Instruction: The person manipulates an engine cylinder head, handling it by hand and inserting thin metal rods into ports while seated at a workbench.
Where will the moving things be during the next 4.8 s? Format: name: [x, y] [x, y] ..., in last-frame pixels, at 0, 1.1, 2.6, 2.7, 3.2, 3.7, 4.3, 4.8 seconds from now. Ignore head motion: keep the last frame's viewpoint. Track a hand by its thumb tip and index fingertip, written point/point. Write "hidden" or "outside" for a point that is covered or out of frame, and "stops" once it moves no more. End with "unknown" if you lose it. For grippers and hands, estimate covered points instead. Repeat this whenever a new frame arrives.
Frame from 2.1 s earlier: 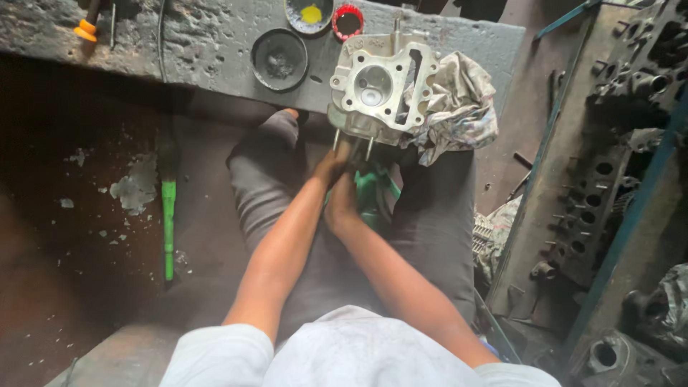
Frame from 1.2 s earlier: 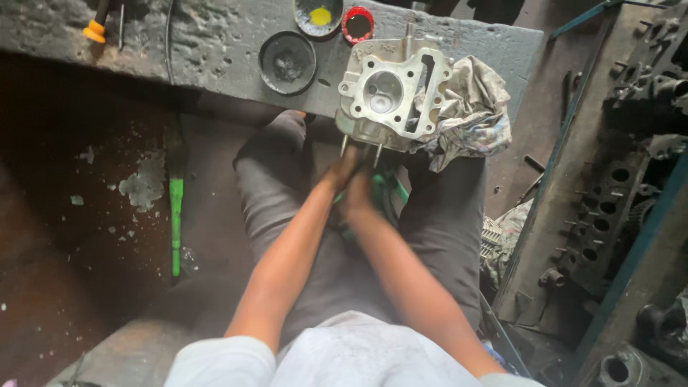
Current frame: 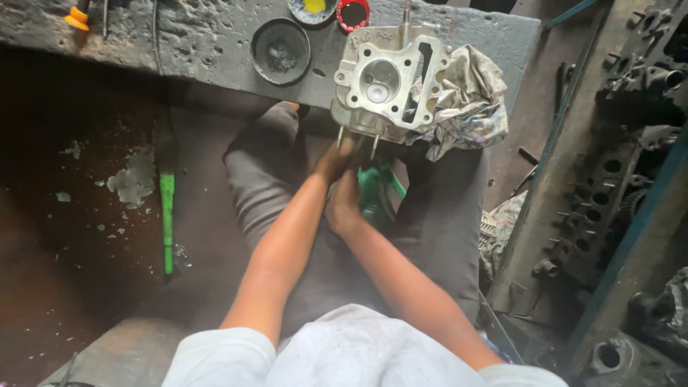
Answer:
round-headed metal engine valve: [377, 92] [383, 88] [370, 80] stops
left hand: [350, 140]/[353, 142] [352, 151]/[362, 143] [331, 27]/[331, 6] [331, 27]/[331, 6] [332, 26]/[332, 7] [353, 132]/[366, 91] [365, 140]/[375, 93] [367, 150]/[372, 86]
right hand: [348, 166]/[346, 160] [381, 121]/[379, 115] [369, 143]/[364, 143] [371, 149]/[367, 140] [368, 150]/[365, 140] [365, 151]/[364, 141] [370, 146]/[369, 137] [369, 151]/[370, 135]

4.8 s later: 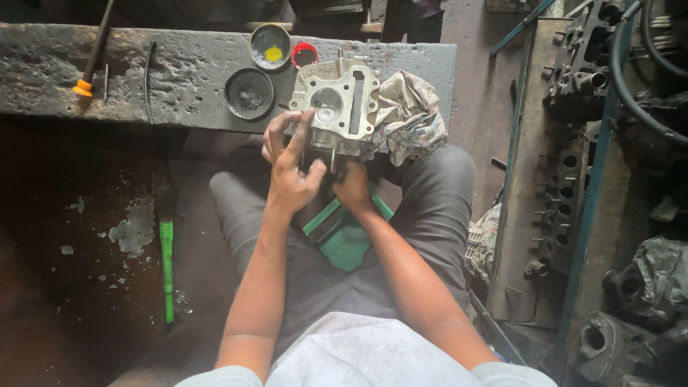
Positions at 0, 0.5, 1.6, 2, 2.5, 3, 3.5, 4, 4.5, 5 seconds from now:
round-headed metal engine valve: [326, 114] [328, 114] [329, 114] [334, 113] [336, 113] [340, 119] [340, 121] [337, 119] [341, 120] [341, 125]
left hand: [321, 166]/[311, 112] [322, 166]/[313, 118] [314, 174]/[292, 119] [271, 167]/[274, 147] [315, 168]/[333, 166] [324, 161]/[336, 162] [326, 162]/[341, 165] [307, 174]/[319, 167] [328, 171]/[341, 174] [326, 167]/[338, 170]
right hand: [339, 174]/[338, 160] [338, 169]/[342, 169] [337, 172]/[337, 159] [332, 171]/[332, 169] [344, 159]/[351, 154] [325, 180]/[332, 170] [331, 175]/[336, 166] [355, 138]/[360, 132] [343, 150]/[347, 143] [328, 169]/[332, 161]

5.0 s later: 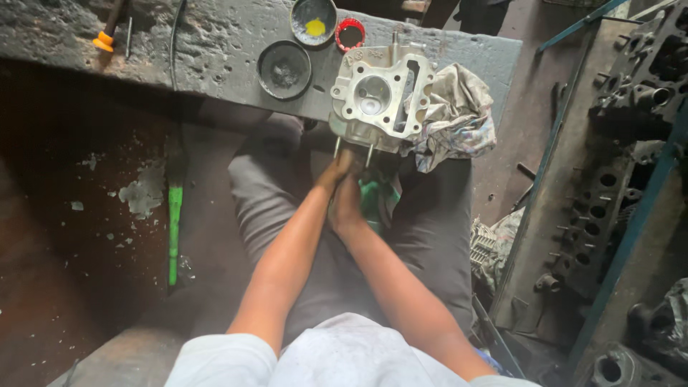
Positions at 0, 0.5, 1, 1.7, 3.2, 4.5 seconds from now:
left hand: [346, 148]/[358, 151] [319, 141]/[307, 132] [349, 163]/[363, 156] [346, 144]/[358, 148] [344, 154]/[356, 153] [355, 167]/[357, 158]
right hand: [352, 153]/[357, 144] [391, 127]/[394, 121] [392, 117]/[394, 111] [359, 144]/[361, 137] [390, 104]/[385, 101] [390, 127]/[372, 121]

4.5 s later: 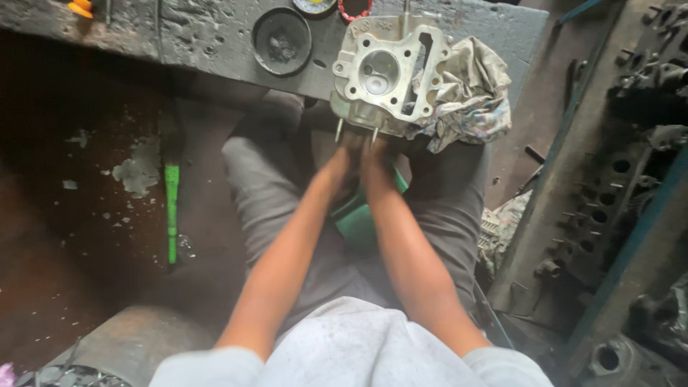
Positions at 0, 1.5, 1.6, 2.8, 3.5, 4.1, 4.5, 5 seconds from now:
left hand: [359, 150]/[361, 141] [348, 153]/[364, 143] [348, 137]/[364, 133] [301, 81]/[281, 62] [331, 15]/outside [330, 17]/outside [350, 120]/[357, 65] [363, 136]/[370, 80]
right hand: [397, 108]/[378, 101] [398, 88]/[392, 82] [387, 102]/[383, 96] [394, 126]/[396, 117] [392, 129]/[392, 128] [368, 144]/[368, 128] [360, 138]/[368, 137] [373, 137]/[372, 129]

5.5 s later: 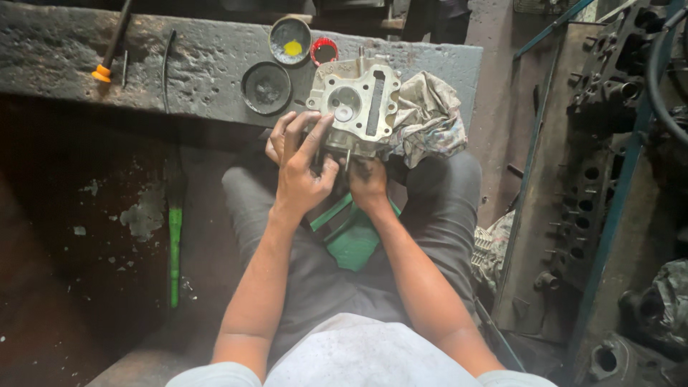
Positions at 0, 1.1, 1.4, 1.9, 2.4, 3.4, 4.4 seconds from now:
thin grey rubber hose: [355, 170] [353, 169] [352, 169] [349, 173] [348, 169] [341, 176] [348, 180]
round-headed metal engine valve: [343, 113] [341, 114] [341, 113] [342, 112] [341, 113] [330, 122] [342, 128]
left hand: [331, 164]/[331, 118] [325, 177]/[324, 115] [320, 175]/[331, 121] [328, 169]/[337, 113] [452, 169]/[440, 129] [337, 185]/[327, 171] [337, 166]/[348, 161]
right hand: [349, 164]/[346, 157] [346, 169]/[341, 161] [336, 164]/[347, 168] [337, 167]/[344, 170] [334, 168]/[348, 173] [339, 173]/[347, 172] [360, 151]/[348, 150]

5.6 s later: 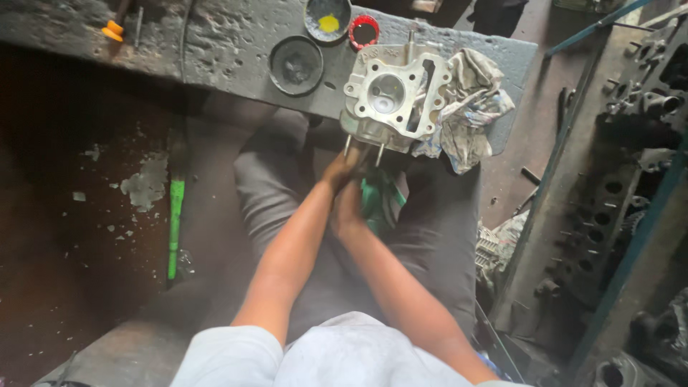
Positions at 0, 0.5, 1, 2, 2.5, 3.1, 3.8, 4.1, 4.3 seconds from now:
thin grey rubber hose: hidden hidden hidden hidden hidden [299, 128] [286, 143] [324, 180] [365, 194]
left hand: [356, 149]/[366, 154] [359, 151]/[367, 149] [375, 196]/[371, 194] [304, 176]/[302, 177] [335, 158]/[332, 164] [297, 132]/[294, 137] [261, 195]/[274, 193] [296, 238]/[299, 234] [338, 256]/[346, 230]
right hand: [369, 137]/[362, 133] [376, 145]/[372, 141] [382, 129]/[379, 125] [403, 221]/[400, 206] [387, 224]/[390, 219] [393, 206]/[403, 196] [319, 154]/[316, 144] [455, 137]/[473, 108] [471, 146]/[494, 115]

